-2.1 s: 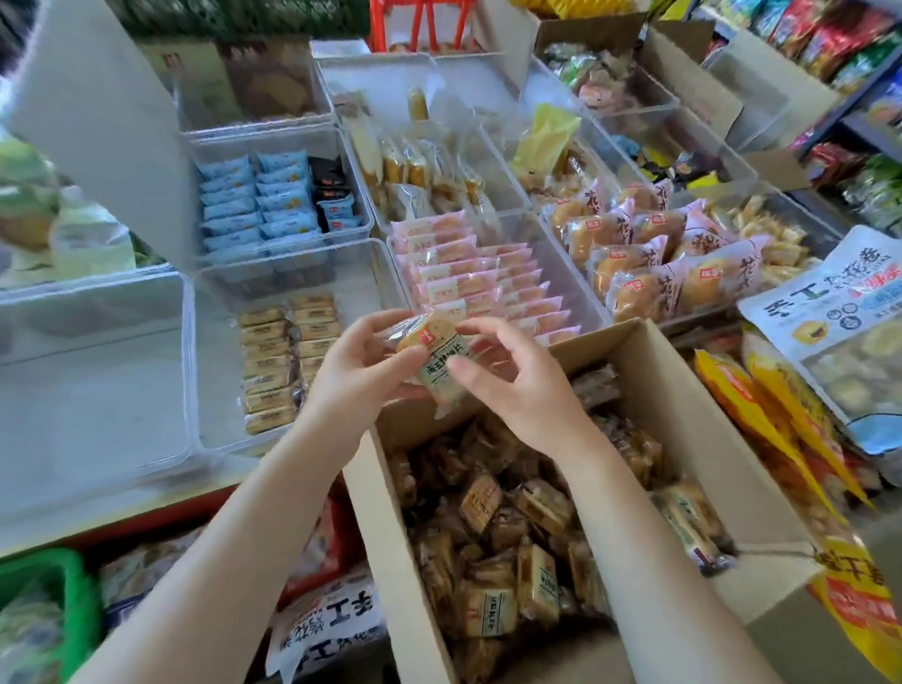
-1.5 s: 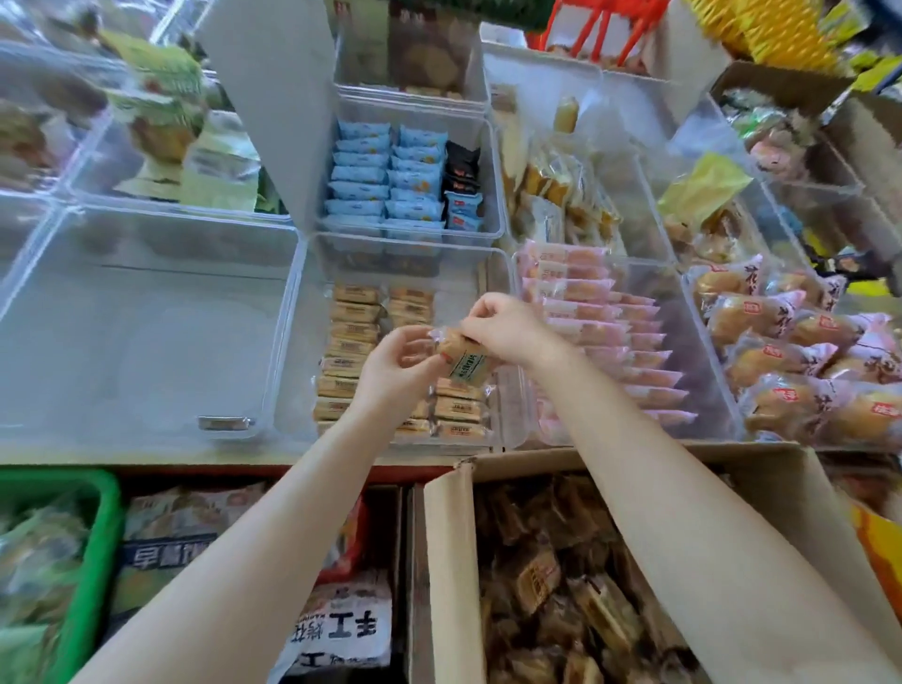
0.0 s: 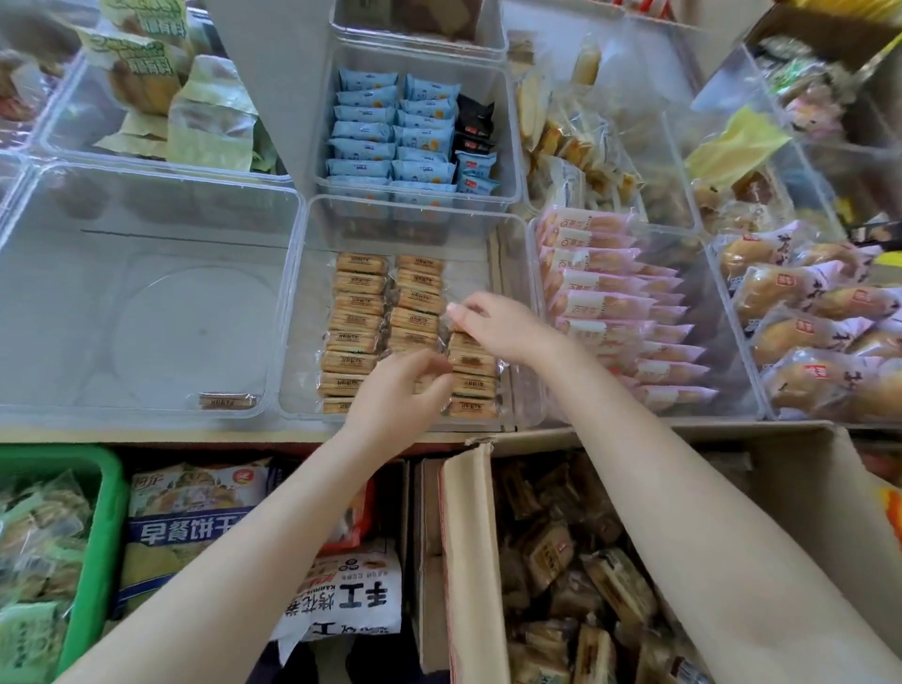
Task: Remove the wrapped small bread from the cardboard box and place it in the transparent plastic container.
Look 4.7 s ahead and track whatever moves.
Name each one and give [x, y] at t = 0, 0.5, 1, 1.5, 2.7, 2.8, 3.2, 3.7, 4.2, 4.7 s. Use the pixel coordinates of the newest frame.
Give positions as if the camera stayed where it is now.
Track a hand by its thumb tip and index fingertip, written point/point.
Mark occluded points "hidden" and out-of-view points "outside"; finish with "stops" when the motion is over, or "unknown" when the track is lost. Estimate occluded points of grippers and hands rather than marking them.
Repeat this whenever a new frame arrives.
wrapped small bread: hidden hidden [618, 640] [526, 453] [462, 323] [462, 321] [478, 322] stops
wrapped small bread: hidden hidden hidden hidden hidden hidden hidden [549, 640] [594, 583] [493, 299]
left hand: [449, 374]/[455, 364] [565, 506]/[576, 435] [574, 508]/[576, 454] [561, 381]/[562, 397] [401, 351]/[392, 369] [401, 351]/[392, 369] [479, 408]/[481, 400] [501, 524]/[525, 443] [582, 527]/[561, 470] [402, 359]/[387, 342]
right hand: [448, 303]/[457, 307] [640, 571]/[639, 588] [598, 655]/[603, 621] [627, 442]/[606, 428] [473, 327]/[468, 321] [468, 328]/[459, 307] [577, 370]/[545, 369] [544, 671]/[525, 639] [595, 577]/[575, 554] [504, 304]/[510, 280]

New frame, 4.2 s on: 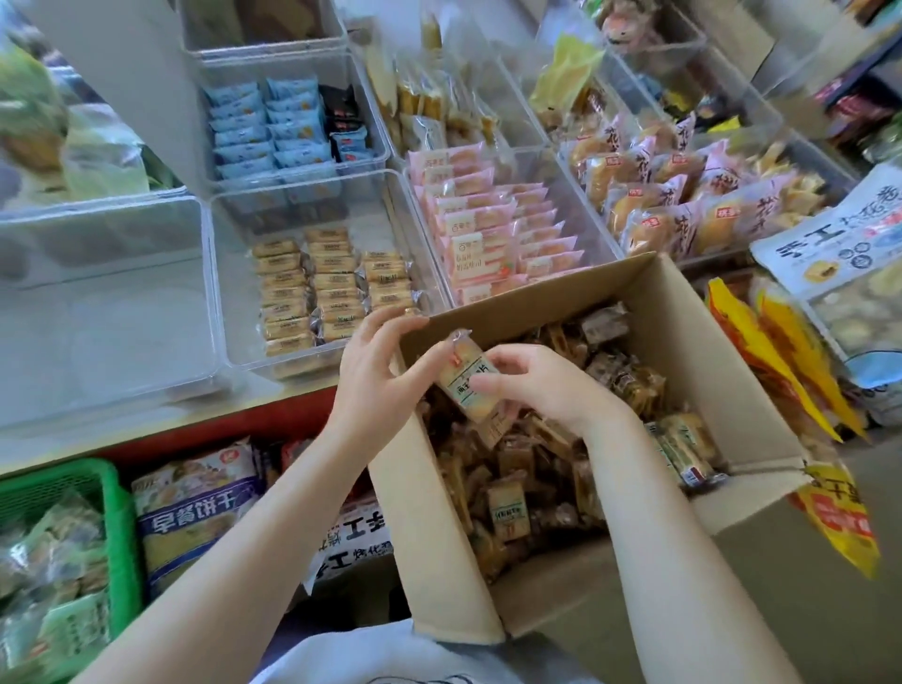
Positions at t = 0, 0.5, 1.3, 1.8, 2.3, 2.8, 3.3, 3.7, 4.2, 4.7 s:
wrapped small bread: [467, 377] [365, 225] [363, 253] [372, 246] stops
wrapped small bread: hidden hidden hidden hidden [446, 468] [464, 386] [389, 270] [368, 207] [354, 224] [359, 232]
left hand: [445, 340]/[432, 317] [317, 299]/[304, 293] [312, 302]/[302, 325] [416, 354]/[385, 323] [409, 387]/[410, 333] [405, 339]/[389, 313] [355, 245]/[372, 270] [310, 286]/[312, 299] [313, 302]/[307, 321] [314, 306]/[308, 325]
right hand: [469, 375]/[461, 373] [373, 225]/[376, 208] [378, 255]/[369, 246] [444, 292]/[424, 298] [444, 490]/[438, 461] [476, 408]/[459, 357] [381, 285]/[369, 242] [365, 198]/[371, 199] [367, 213]/[357, 206] [380, 223]/[370, 219]

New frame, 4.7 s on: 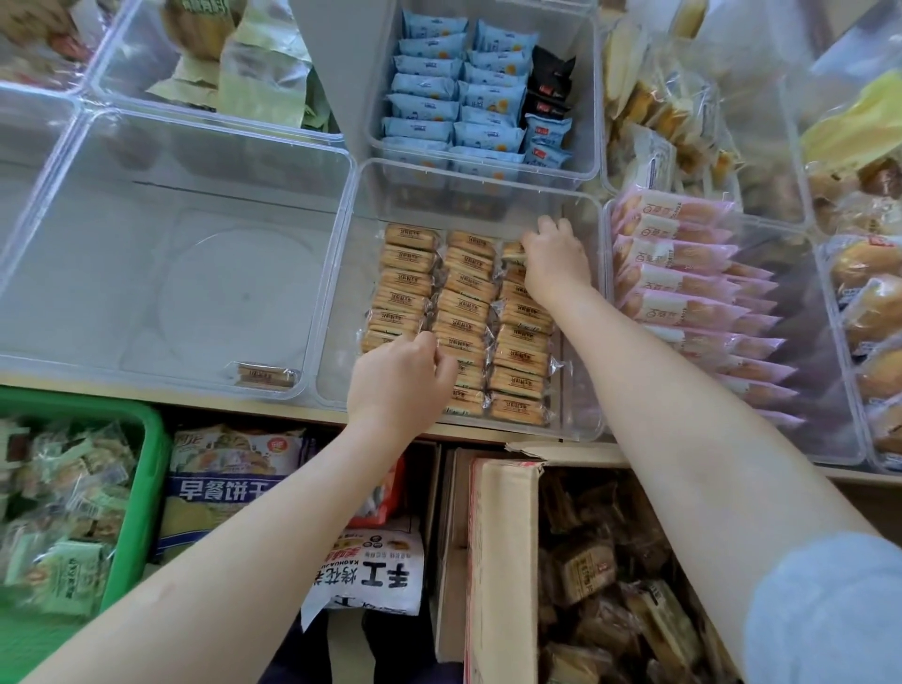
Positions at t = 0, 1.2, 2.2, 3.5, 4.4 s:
wrapped small bread: hidden hidden [590, 473] [376, 374] [376, 374]
left hand: [436, 349]/[421, 371] [542, 568]/[563, 474] [628, 557]/[615, 503] [644, 664]/[652, 670] outside/[742, 645]
right hand: [547, 257]/[535, 244] [590, 566]/[573, 560] [687, 546]/[678, 522] [745, 643]/[706, 657] outside/[760, 646]

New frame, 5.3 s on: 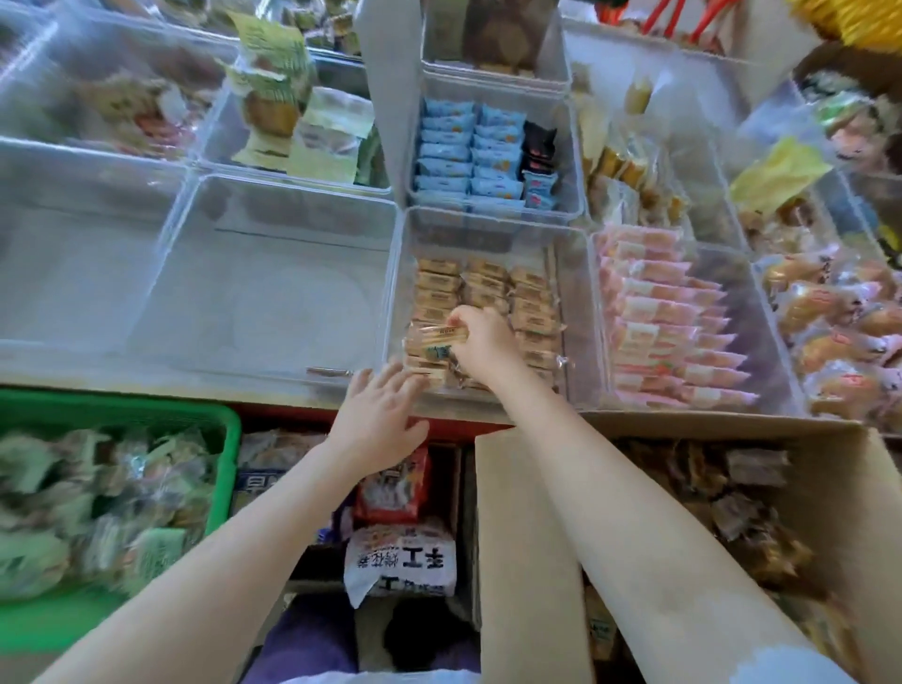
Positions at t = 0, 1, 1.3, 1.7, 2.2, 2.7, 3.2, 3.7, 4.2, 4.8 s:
wrapped small bread: [437, 338] [422, 356] [435, 359] stops
wrapped small bread: hidden hidden hidden hidden [702, 605] [578, 394] [429, 334] [427, 337] [426, 336] [437, 337]
left hand: [428, 414]/[425, 368] [414, 411]/[411, 373] [451, 390]/[453, 371] [692, 556]/[690, 548] [727, 665]/[755, 595] [538, 342]/[551, 375] [426, 342]/[411, 320] [423, 346]/[407, 338] [427, 351]/[414, 321] [671, 532]/[657, 526]
right hand: [454, 348]/[444, 327] [426, 377]/[426, 341] [494, 377]/[491, 346] [739, 618]/[744, 630] [723, 567]/[710, 557] [602, 390]/[598, 380] [426, 352]/[434, 348] [417, 331]/[429, 327] [426, 346]/[436, 321] [740, 571]/[736, 566]

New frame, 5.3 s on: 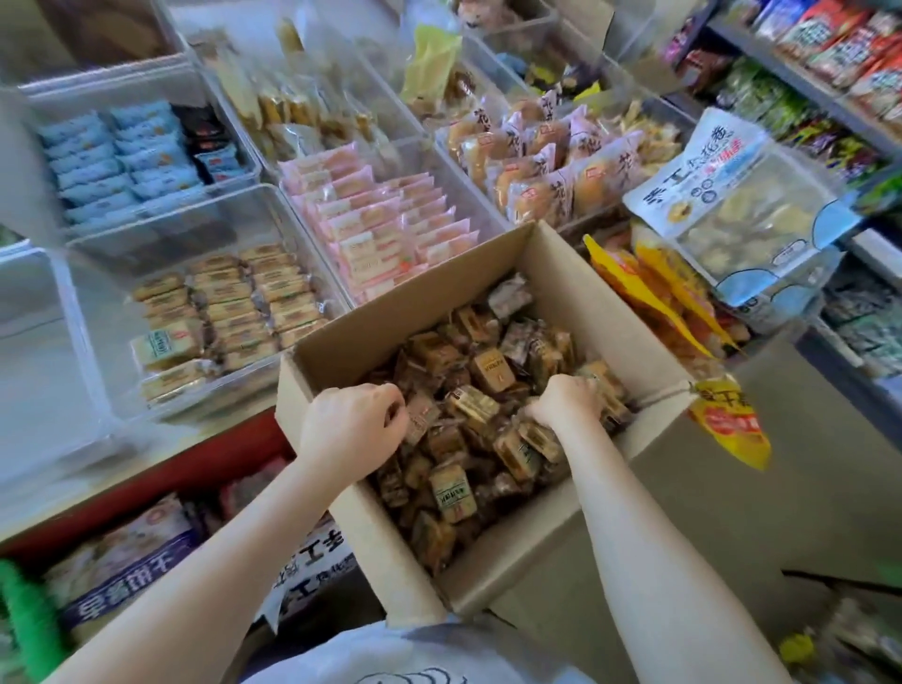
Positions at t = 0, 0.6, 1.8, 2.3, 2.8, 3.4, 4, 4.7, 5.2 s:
wrapped small bread: [540, 410] [279, 350] [167, 344] [157, 347] [152, 345] [162, 341] stops
wrapped small bread: hidden hidden hidden hidden hidden hidden [470, 368] [213, 289] [161, 320]
left hand: [403, 402]/[397, 407] [249, 335]/[246, 298] [152, 375]/[141, 350] [148, 375]/[163, 385] [148, 376]/[155, 379] [414, 354]/[422, 334] [458, 364]/[449, 342] [127, 341]/[134, 333] [178, 372]/[176, 363]
right hand: [521, 404]/[554, 392] [282, 338]/[288, 319] [165, 347]/[175, 332] [149, 338]/[151, 327] [160, 333]/[156, 327] [492, 362]/[488, 366] [483, 366]/[473, 364] [203, 262]/[213, 280] [154, 312]/[149, 300]

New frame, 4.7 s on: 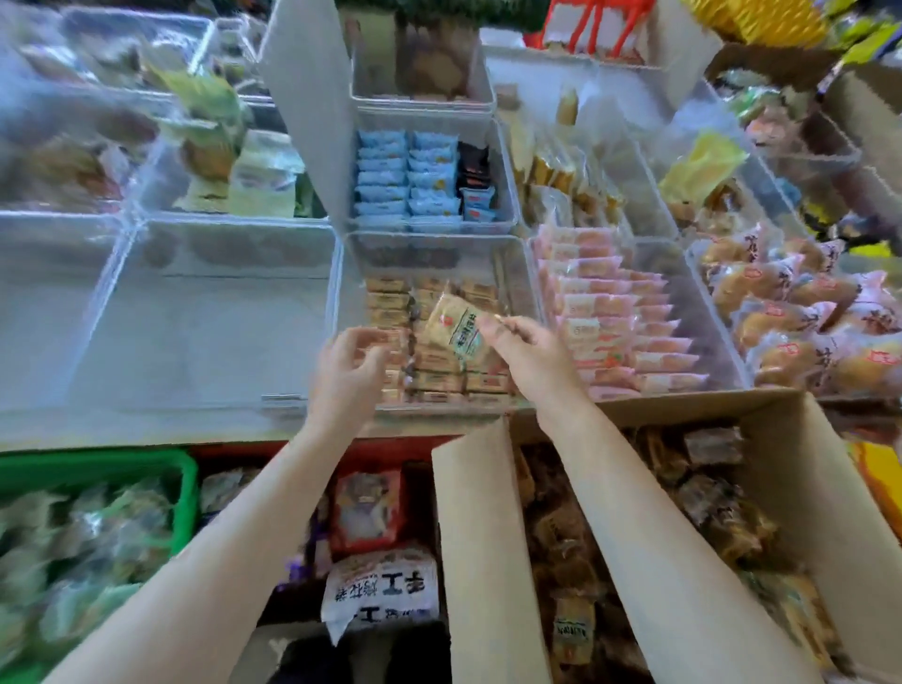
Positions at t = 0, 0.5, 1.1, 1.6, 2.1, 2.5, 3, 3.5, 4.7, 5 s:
wrapped small bread: [462, 330] [382, 319] [380, 304] stops
wrapped small bread: [572, 628] [572, 628] [572, 628] [572, 628] [571, 629] [615, 482] [455, 366] [379, 313] [370, 309] [371, 311]
left hand: [379, 345]/[382, 338] [388, 378]/[383, 365] [396, 372]/[390, 355] [610, 517]/[601, 520] [604, 502]/[593, 507] [632, 502]/[633, 454] [469, 374]/[460, 323] [367, 360]/[360, 305] [380, 362]/[372, 322] [379, 361]/[372, 323]
right hand: [482, 314]/[478, 331] [386, 314]/[384, 301] [475, 336]/[456, 326] [668, 559]/[679, 561] [546, 585]/[581, 575] [653, 456]/[611, 502] [465, 352]/[469, 337] [380, 316]/[382, 302] [379, 302]/[385, 297] [378, 303]/[382, 300]

